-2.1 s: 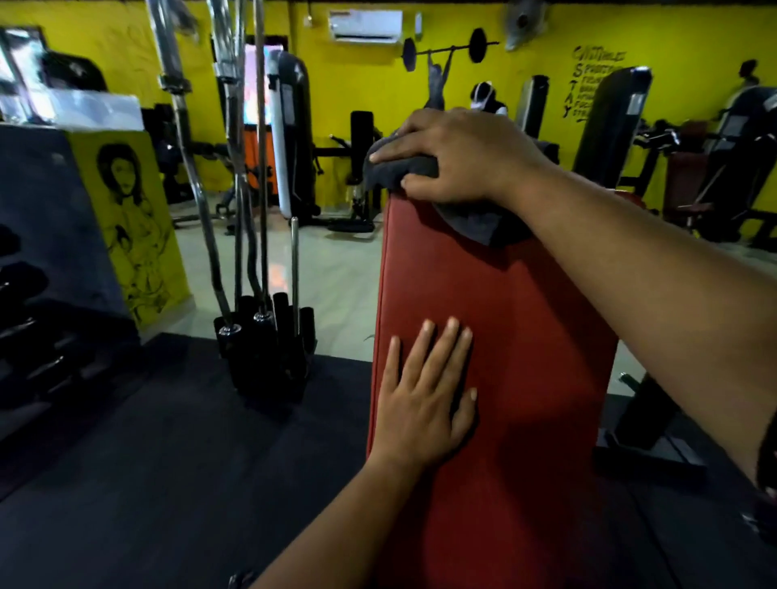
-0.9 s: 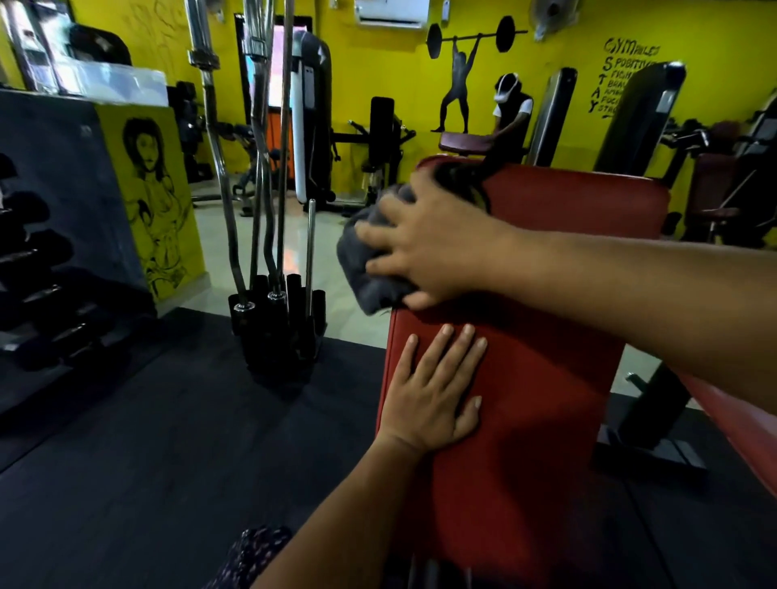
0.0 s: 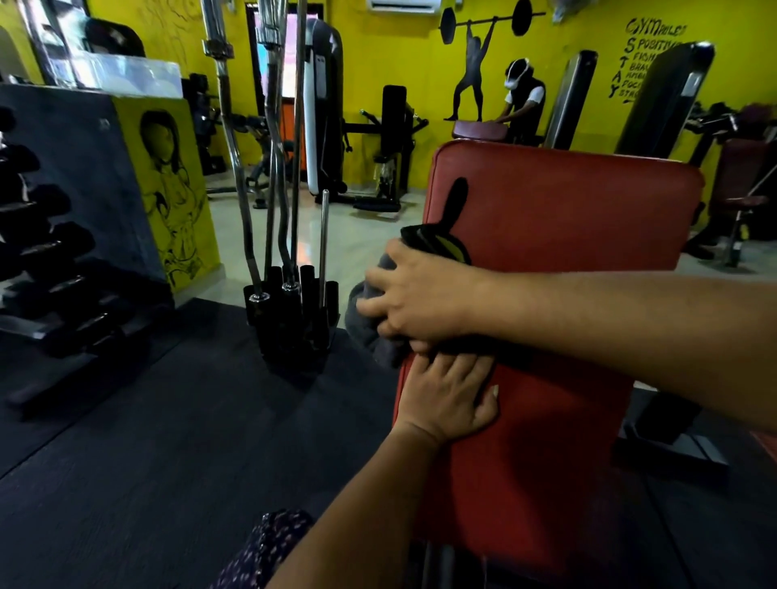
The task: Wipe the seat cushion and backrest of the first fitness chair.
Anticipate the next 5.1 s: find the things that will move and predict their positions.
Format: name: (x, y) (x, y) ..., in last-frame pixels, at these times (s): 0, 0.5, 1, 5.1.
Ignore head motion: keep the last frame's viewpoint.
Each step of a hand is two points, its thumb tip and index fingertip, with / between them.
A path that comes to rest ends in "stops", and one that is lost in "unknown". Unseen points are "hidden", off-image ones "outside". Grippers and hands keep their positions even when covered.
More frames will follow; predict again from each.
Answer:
dark grey cleaning cloth: (407, 295) (414, 249) (497, 236) (408, 531)
left hand: (491, 377)/(486, 338) (490, 374)/(490, 325) (422, 288)/(429, 257) (512, 333)/(545, 295)
right hand: (403, 327)/(391, 312) (394, 283)/(403, 280) (496, 289)/(487, 248) (382, 552)/(386, 546)

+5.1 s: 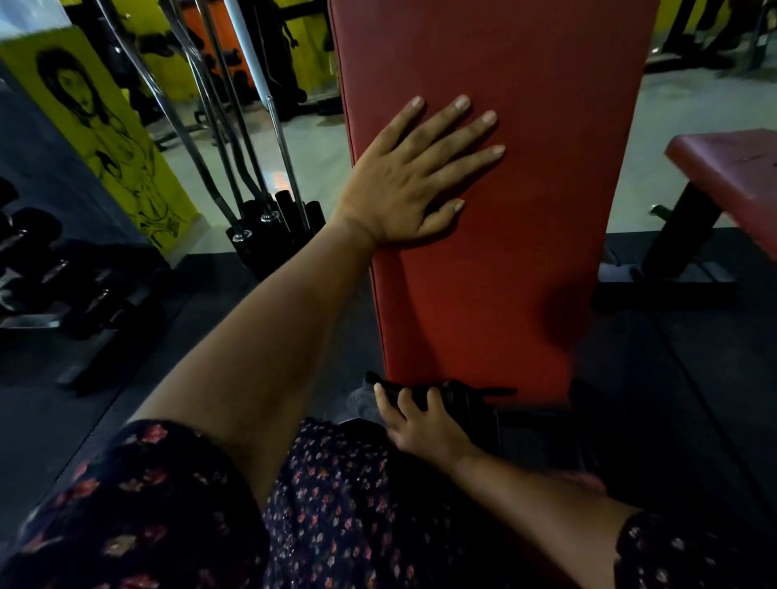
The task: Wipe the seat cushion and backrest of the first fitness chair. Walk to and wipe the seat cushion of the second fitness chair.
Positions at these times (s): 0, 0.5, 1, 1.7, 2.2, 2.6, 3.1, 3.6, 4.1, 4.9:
dark grey cleaning cloth: (419, 403) (490, 421) (484, 419) (507, 425) (548, 422) (587, 420) (461, 413) (266, 344) (125, 326) (60, 308)
left hand: (468, 189)/(497, 132) (464, 191)/(493, 132) (462, 190)/(491, 131) (496, 270)/(526, 231) (494, 272)/(523, 230) (492, 271)/(521, 230) (368, 309)/(392, 274) (16, 408)/(13, 330) outside outside
right hand: (399, 424)/(403, 419) (472, 427)/(469, 415) (458, 434)/(457, 428) (503, 438)/(496, 429) (547, 432)/(536, 425) (597, 441)/(584, 429) (496, 462)/(459, 429) (254, 354)/(223, 348) (73, 345)/(96, 319) (35, 301)/(45, 290)

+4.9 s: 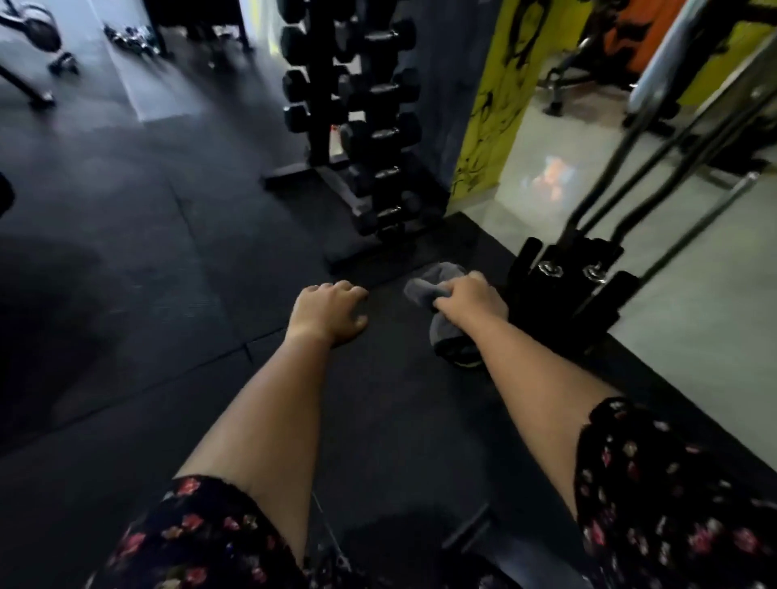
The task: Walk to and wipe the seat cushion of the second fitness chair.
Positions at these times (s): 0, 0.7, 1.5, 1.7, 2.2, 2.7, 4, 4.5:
dark grey cleaning cloth: (446, 310) (200, 120) outside outside hidden hidden hidden hidden
left hand: (360, 306)/(359, 281) outside outside outside unknown
right hand: (439, 295)/(445, 281) (166, 94)/(170, 103) outside outside unknown

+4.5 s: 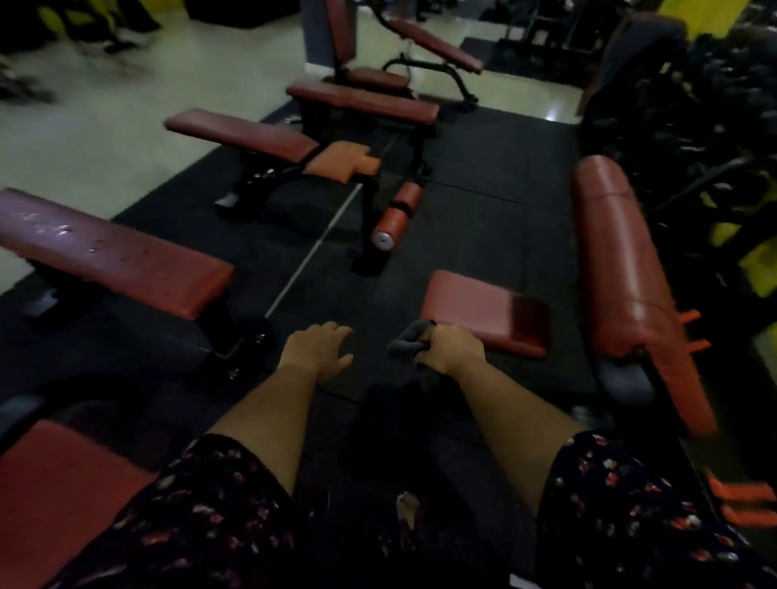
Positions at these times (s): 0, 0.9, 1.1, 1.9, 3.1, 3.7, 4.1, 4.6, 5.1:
dark grey cleaning cloth: (419, 347) (282, 249) (238, 235) (111, 189) (201, 249) (203, 267) (184, 294) (194, 286) (205, 261)
left hand: (353, 353)/(351, 326) (234, 280)/(219, 268) (192, 263)/(174, 254) (74, 227)/(51, 217) (121, 258)/(129, 253) (125, 267)/(130, 258) (132, 264)/(136, 256) stops
right hand: (418, 356)/(417, 344) (274, 246)/(272, 239) (235, 233)/(234, 230) (104, 186)/(104, 183) (195, 251)/(205, 246) (194, 269)/(203, 258) (179, 301)/(183, 284) (184, 287)/(196, 273) (195, 261)/(201, 251)

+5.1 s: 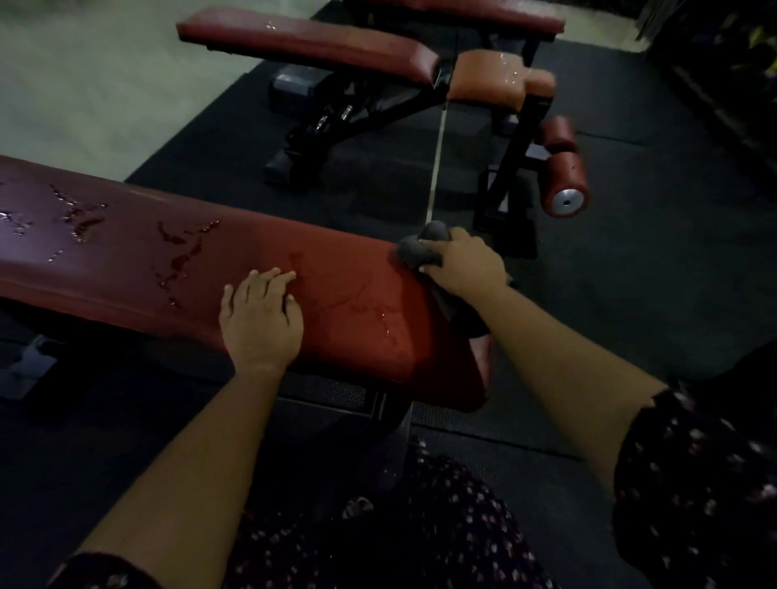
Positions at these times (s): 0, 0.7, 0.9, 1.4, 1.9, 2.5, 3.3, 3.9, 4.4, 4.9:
dark grey cleaning cloth: (439, 265) (367, 314) (388, 268) (337, 272) (261, 322) (294, 232) (225, 246) (241, 216) (211, 213) (170, 271)
left hand: (286, 300)/(285, 277) (278, 290)/(285, 273) (244, 286)/(251, 268) (243, 287)/(251, 272) (196, 277)/(207, 256) (174, 272)/(179, 250) (117, 256)/(130, 241) (118, 255)/(130, 242) (116, 263)/(128, 244) (18, 240)/(7, 216)
right hand: (421, 269)/(420, 243) (363, 317)/(350, 287) (379, 265)/(375, 240) (329, 284)/(319, 254) (255, 343)/(234, 313) (280, 231)/(274, 211) (212, 245)/(197, 227) (224, 203)/(233, 191) (194, 215)/(181, 194) (160, 301)/(141, 264)

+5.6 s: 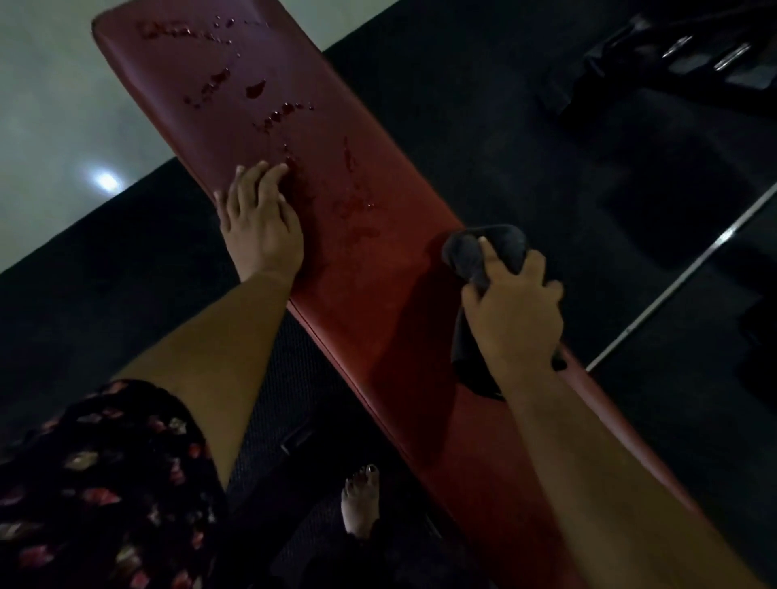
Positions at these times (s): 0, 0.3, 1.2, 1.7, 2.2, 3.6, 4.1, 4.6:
dark grey cleaning cloth: (488, 291) (438, 243) (319, 293) (429, 193) (297, 255) (307, 129) (254, 122) (297, 49)
left hand: (274, 198)/(278, 168) (274, 200)/(278, 173) (255, 194)/(256, 160) (217, 119)/(199, 92) (211, 123)/(201, 98) (205, 114)/(189, 87) (153, 83)/(138, 50) (163, 94)/(154, 76)
right hand: (473, 276)/(491, 235) (415, 240)/(430, 194) (300, 314)/(290, 265) (414, 177)/(421, 139) (267, 266)/(257, 250) (280, 155)/(261, 104) (233, 132)/(224, 87) (266, 66)/(265, 19)

